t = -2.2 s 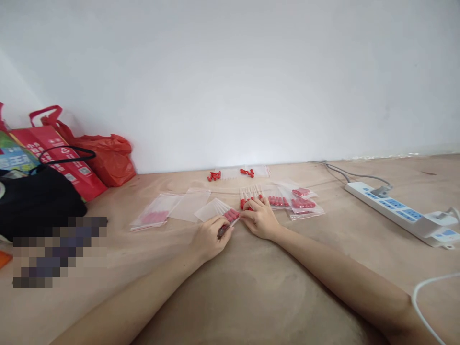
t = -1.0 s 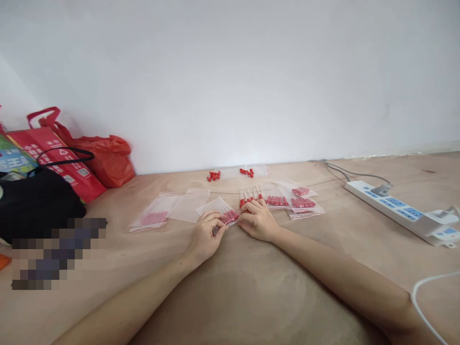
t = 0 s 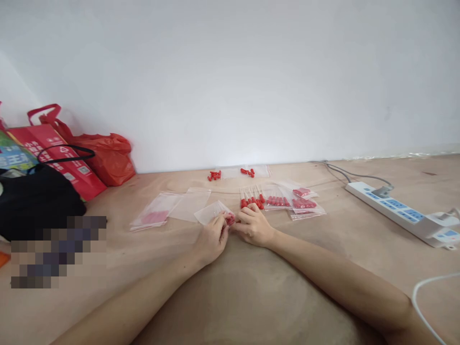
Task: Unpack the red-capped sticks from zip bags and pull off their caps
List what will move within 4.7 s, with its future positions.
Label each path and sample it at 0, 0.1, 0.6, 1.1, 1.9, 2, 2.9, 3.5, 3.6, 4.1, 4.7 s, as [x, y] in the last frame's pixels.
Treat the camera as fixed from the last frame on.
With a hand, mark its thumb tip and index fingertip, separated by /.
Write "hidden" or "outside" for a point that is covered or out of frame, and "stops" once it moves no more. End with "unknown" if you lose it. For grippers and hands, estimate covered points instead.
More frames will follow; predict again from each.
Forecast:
clear zip bag: [216, 213] [215, 213] [229, 221] [232, 226] [233, 231] stops
bunch of red-capped sticks: hidden hidden hidden hidden hidden hidden [246, 227] [247, 224] [248, 225] [250, 229] [253, 211]
left hand: [227, 227]/[230, 232] [225, 226]/[230, 227] [219, 223]/[224, 221] [230, 238]/[229, 236] [227, 235]/[229, 229] stops
right hand: [235, 226]/[233, 230] [233, 227]/[232, 231] [248, 230]/[248, 235] [252, 225]/[249, 220] [245, 242]/[238, 228] [245, 241]/[237, 229] [245, 240]/[242, 232] [246, 232]/[246, 224] [245, 237]/[245, 226] [253, 245]/[246, 228] [257, 216]/[254, 211]

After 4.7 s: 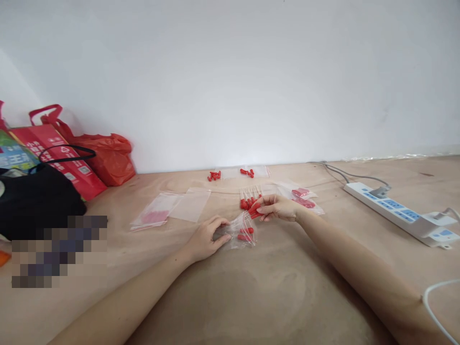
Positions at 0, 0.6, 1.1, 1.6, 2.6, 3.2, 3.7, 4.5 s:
bunch of red-capped sticks: [252, 211] [264, 187] [232, 198] [234, 202] stops
bunch of red-capped sticks: [244, 234] [244, 234] [244, 234] [244, 234] [246, 235] [258, 226] [257, 179] [237, 200]
left hand: [230, 236]/[231, 228] [230, 236]/[231, 229] [226, 199]/[226, 199] [236, 201]/[235, 198] [227, 241]/[237, 242] [229, 248]/[242, 235] [232, 254]/[246, 244] [232, 254]/[245, 243]
right hand: [256, 215]/[254, 210] [267, 185]/[267, 184] [233, 200]/[231, 201] [240, 193]/[240, 193] [249, 248]/[243, 239] [267, 229]/[260, 226] [257, 180]/[259, 175] [234, 201]/[234, 198]

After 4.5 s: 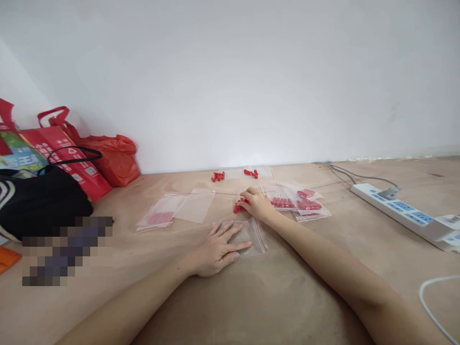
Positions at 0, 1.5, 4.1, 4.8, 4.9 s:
clear zip bag: [245, 237] [240, 241] [177, 211] stops
clear zip bag: [158, 214] [158, 214] [229, 253] [234, 260] [234, 260]
left hand: [238, 256]/[252, 245] [240, 220]/[236, 221] [215, 229]/[211, 235] [177, 209]/[176, 199] [174, 208]/[173, 199]
right hand: [240, 202]/[239, 198] [252, 233]/[262, 235] [257, 252]/[239, 241] [250, 260]/[240, 250] [251, 260]/[240, 250]

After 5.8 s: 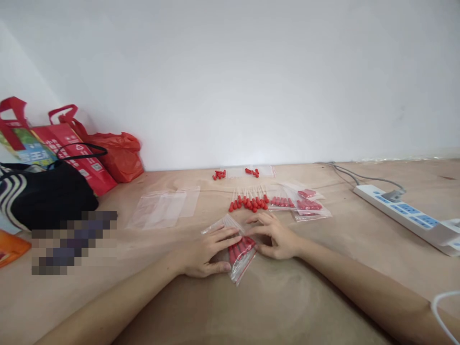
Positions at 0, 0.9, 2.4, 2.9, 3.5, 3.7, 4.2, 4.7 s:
left hand: [230, 270]/[245, 241] [242, 234]/[249, 238] [242, 235]/[248, 239] [242, 236]/[247, 240] [243, 236]/[245, 242] [243, 237]/[244, 243] [244, 238]/[249, 240] [244, 243]/[239, 247]
right hand: [258, 248]/[244, 237] [255, 242]/[252, 242] [252, 246]/[249, 248] [253, 245]/[255, 248] [252, 244]/[254, 247] [251, 245]/[252, 247] [252, 241]/[254, 246] [251, 244]/[254, 250]

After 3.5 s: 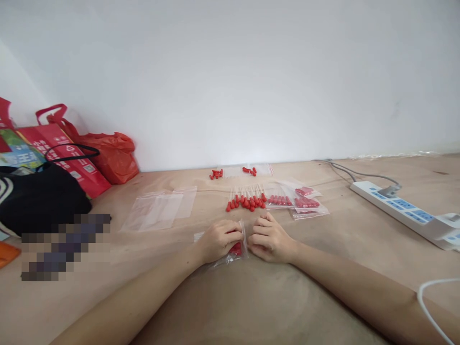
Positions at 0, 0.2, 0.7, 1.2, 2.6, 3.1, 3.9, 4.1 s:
clear zip bag: [230, 252] [230, 252] [230, 253] [230, 255] [232, 239] stops
bunch of red-capped sticks: [235, 249] [235, 249] [234, 249] [236, 253] [234, 236] [233, 236] [238, 230] [243, 226]
left hand: [240, 236]/[243, 242] [240, 237]/[242, 243] [241, 238]/[246, 240] [242, 243]/[236, 247] [227, 249]/[232, 225] [228, 244]/[232, 224] stops
right hand: [250, 244]/[252, 247] [249, 245]/[249, 247] [250, 240]/[251, 246] [248, 244]/[252, 249] [245, 255]/[237, 223] [237, 256]/[231, 231] [233, 236]/[231, 233] [241, 230]/[238, 230]

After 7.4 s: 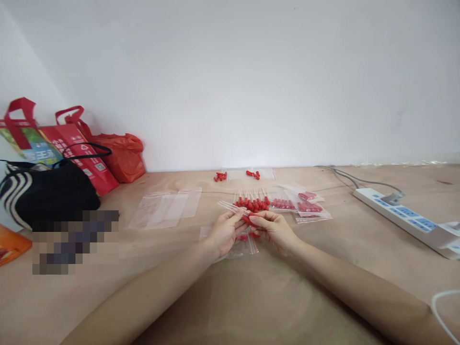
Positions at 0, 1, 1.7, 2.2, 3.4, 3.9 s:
bunch of red-capped sticks: [241, 214] [228, 206] stops
pair of red-capped sticks: [247, 237] [245, 236] [245, 237] [247, 237] [256, 222] [262, 208]
left hand: [244, 212]/[248, 213] [233, 200]/[226, 200] [223, 204]/[222, 207] [234, 250]/[240, 231] [234, 250]/[238, 226] [235, 242]/[242, 234]
right hand: [251, 218]/[252, 221] [257, 227]/[259, 233] [255, 227]/[258, 234] [256, 239]/[252, 235] [258, 219]/[260, 214] [268, 211]/[268, 202]

